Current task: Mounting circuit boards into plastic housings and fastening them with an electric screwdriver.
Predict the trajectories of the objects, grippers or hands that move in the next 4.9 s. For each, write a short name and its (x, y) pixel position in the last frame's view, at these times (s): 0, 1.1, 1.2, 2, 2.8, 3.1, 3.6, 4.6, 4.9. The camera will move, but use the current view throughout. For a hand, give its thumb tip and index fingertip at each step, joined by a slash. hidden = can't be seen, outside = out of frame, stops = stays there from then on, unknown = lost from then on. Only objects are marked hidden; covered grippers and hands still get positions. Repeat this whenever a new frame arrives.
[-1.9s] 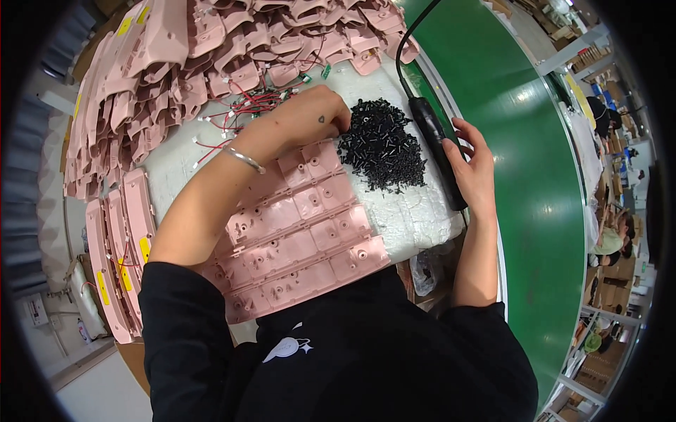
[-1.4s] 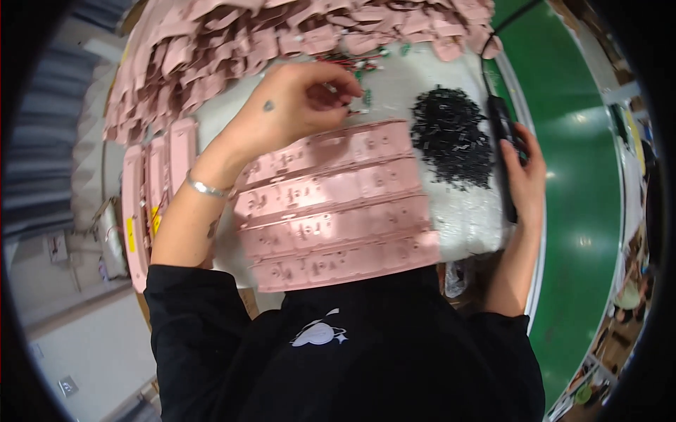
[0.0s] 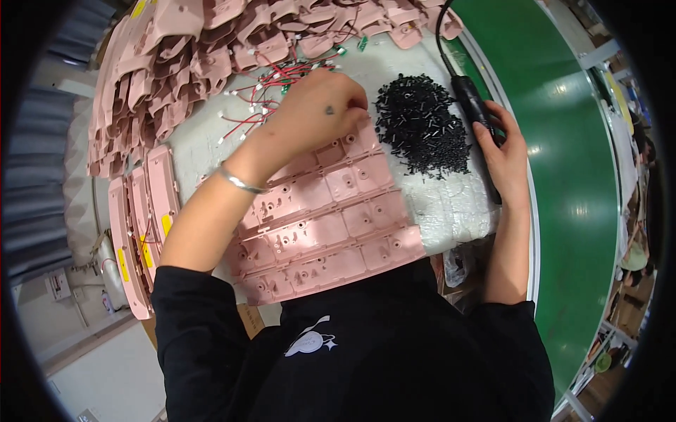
left hand: (359, 110)/(358, 103) (375, 68)/(382, 59) (377, 68)/(384, 60) (269, 202)/(269, 188) (363, 131)/(368, 122) (372, 122)/(377, 115) (375, 126)/(379, 119) (378, 122)/(371, 110) (377, 118)/(373, 108)

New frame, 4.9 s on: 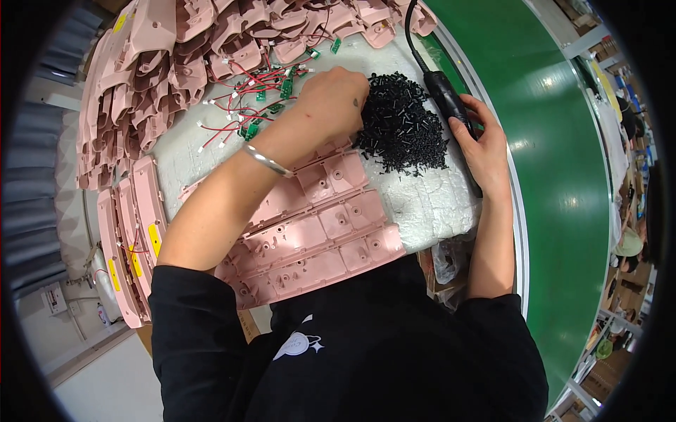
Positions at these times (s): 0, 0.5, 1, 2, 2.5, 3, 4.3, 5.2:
black electric screwdriver: (455, 124) (455, 124) (455, 124) (455, 124) (455, 124) (455, 124) (456, 133) (496, 148)
small black plastic button: hidden (254, 213) (257, 225) (263, 245) stops
left hand: (350, 118)/(345, 109) (256, 217)/(251, 200) (268, 250)/(267, 234) (328, 153)/(329, 143) (355, 133)/(359, 125) (264, 256)/(263, 245) (289, 283)/(284, 270) (308, 291)/(306, 239)
right hand: (452, 119)/(462, 97) (457, 111)/(463, 91) (458, 113)/(465, 92) (452, 118)/(462, 96) (450, 119)/(462, 97) (461, 109)/(465, 90) (450, 126)/(471, 105) (484, 122)/(492, 84)

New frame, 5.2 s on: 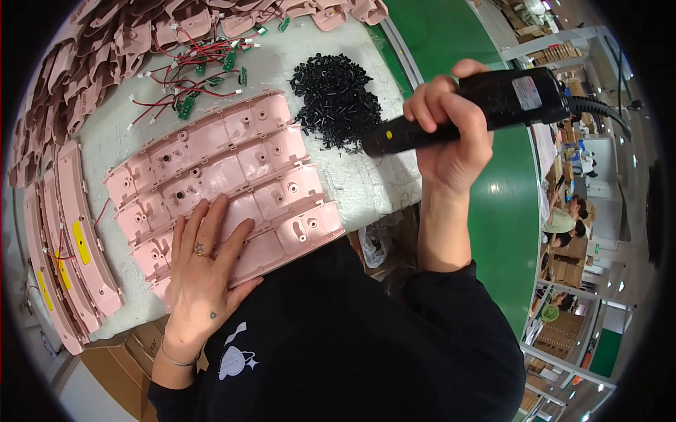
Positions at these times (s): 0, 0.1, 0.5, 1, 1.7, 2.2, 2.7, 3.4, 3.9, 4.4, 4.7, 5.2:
black electric screwdriver: (470, 110) (456, 102) (457, 106) (504, 188) (492, 242) (506, 194) (523, 180) (334, 246) (269, 362) (246, 368) stops
green circuit board with red wire: hidden hidden hidden hidden hidden hidden (217, 16) (196, 280) hidden hidden hidden hidden
left hand: (251, 284)/(245, 224) (253, 287)/(245, 225) (267, 270)/(250, 210) (337, 187)/(324, 169) (329, 202)/(316, 186) (228, 75)/(241, 68) (209, 28)/(209, 23) (191, 287)/(185, 273) (230, 280)/(224, 267) (227, 282)/(226, 261) (232, 280)/(227, 268) (232, 282)/(228, 274)
right hand: (443, 97)/(451, 66) (427, 88)/(438, 60) (431, 93)/(441, 61) (562, 215)/(585, 152) (520, 286)/(580, 216) (525, 209)/(565, 136) (512, 187)/(537, 121) (466, 240)/(484, 141) (313, 400)/(322, 389) (281, 390)/(272, 388) (266, 400)/(257, 406) (231, 397)/(241, 393)

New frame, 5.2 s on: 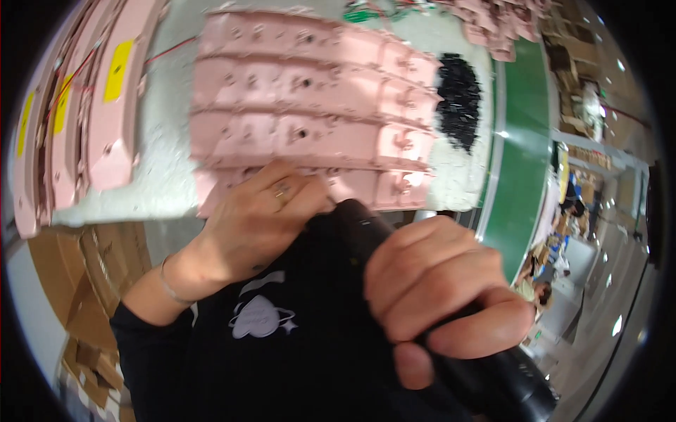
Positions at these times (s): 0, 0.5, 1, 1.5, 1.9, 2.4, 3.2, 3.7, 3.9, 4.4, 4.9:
black electric screwdriver: (441, 308) (556, 250) (540, 184) (557, 220) (570, 235) (577, 235) (576, 255) (574, 262) (569, 264) (462, 299) (428, 303)
left hand: (306, 208)/(316, 197) (294, 204)/(306, 195) (297, 201)/(309, 191) (423, 152)/(428, 136) (475, 157)/(473, 146) (489, 145)/(486, 131) (481, 180)/(493, 163) (438, 170)/(478, 156) (421, 145)/(463, 131) (286, 203)/(282, 192) (291, 197)/(289, 193)
right hand: (383, 356)/(444, 338) (553, 294)/(605, 243) (556, 171)/(555, 159) (576, 226)/(588, 203) (585, 270)/(602, 244) (590, 271)/(606, 248) (588, 297)/(606, 280) (582, 308)/(608, 286) (579, 314)/(606, 291) (446, 367)/(505, 336) (415, 369)/(474, 340)

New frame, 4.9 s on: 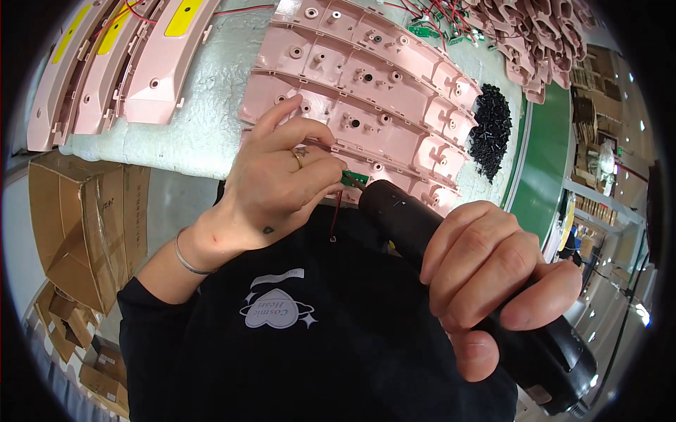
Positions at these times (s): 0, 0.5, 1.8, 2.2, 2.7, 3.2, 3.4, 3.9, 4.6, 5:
black electric screwdriver: (481, 287) (464, 293) (481, 295) (456, 301) (494, 309) (559, 218) (557, 204) (564, 267) (560, 283) (566, 270)
left hand: (328, 183)/(330, 177) (332, 182)/(328, 179) (341, 203)/(350, 162) (328, 208)/(346, 172) (322, 202)/(341, 169) (313, 202)/(320, 152) (334, 197)/(342, 146) (462, 182)/(481, 168) (456, 180)/(485, 169) (389, 7)/(411, 13)
right hand: (457, 356)/(521, 321) (412, 352)/(484, 321) (462, 366)/(529, 327) (411, 364)/(479, 339) (420, 350)/(482, 330) (568, 208)/(580, 195) (561, 191)/(573, 179) (583, 301)/(603, 278) (566, 319)/(586, 304) (571, 292)/(587, 273)

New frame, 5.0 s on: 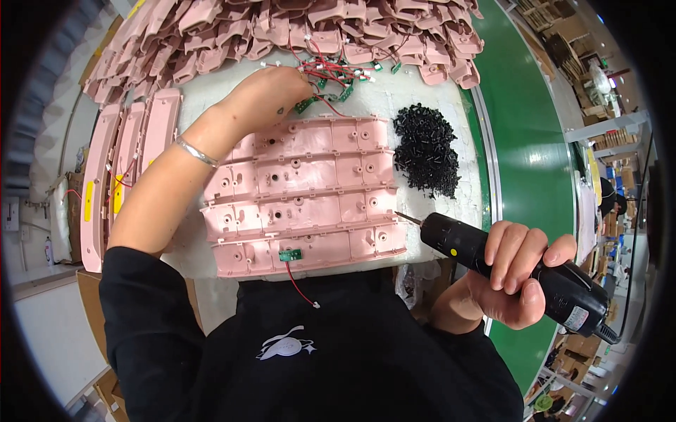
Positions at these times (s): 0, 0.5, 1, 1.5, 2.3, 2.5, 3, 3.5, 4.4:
black electric screwdriver: (514, 268) (512, 253) (517, 256) (513, 253) (443, 258) (386, 264) (331, 265) (291, 284) (516, 211)
green circuit board with red wire: (304, 104) (279, 76) (293, 66) (254, 66) (284, 213) stops
left hand: (282, 103)/(302, 95) (263, 83)/(282, 66) (296, 78)/(299, 67) (257, 70)/(269, 51) (278, 218)/(276, 208) (281, 225)/(280, 217) (282, 224)/(286, 217) (280, 234)/(280, 228) (276, 222)/(282, 212)
right hand: (532, 291)/(553, 257) (522, 265)/(545, 231) (522, 268)/(542, 234) (517, 263)/(540, 228) (463, 287)/(489, 236) (394, 297)/(425, 237) (328, 291)/(349, 245) (259, 318)/(282, 295) (514, 193)/(528, 173)

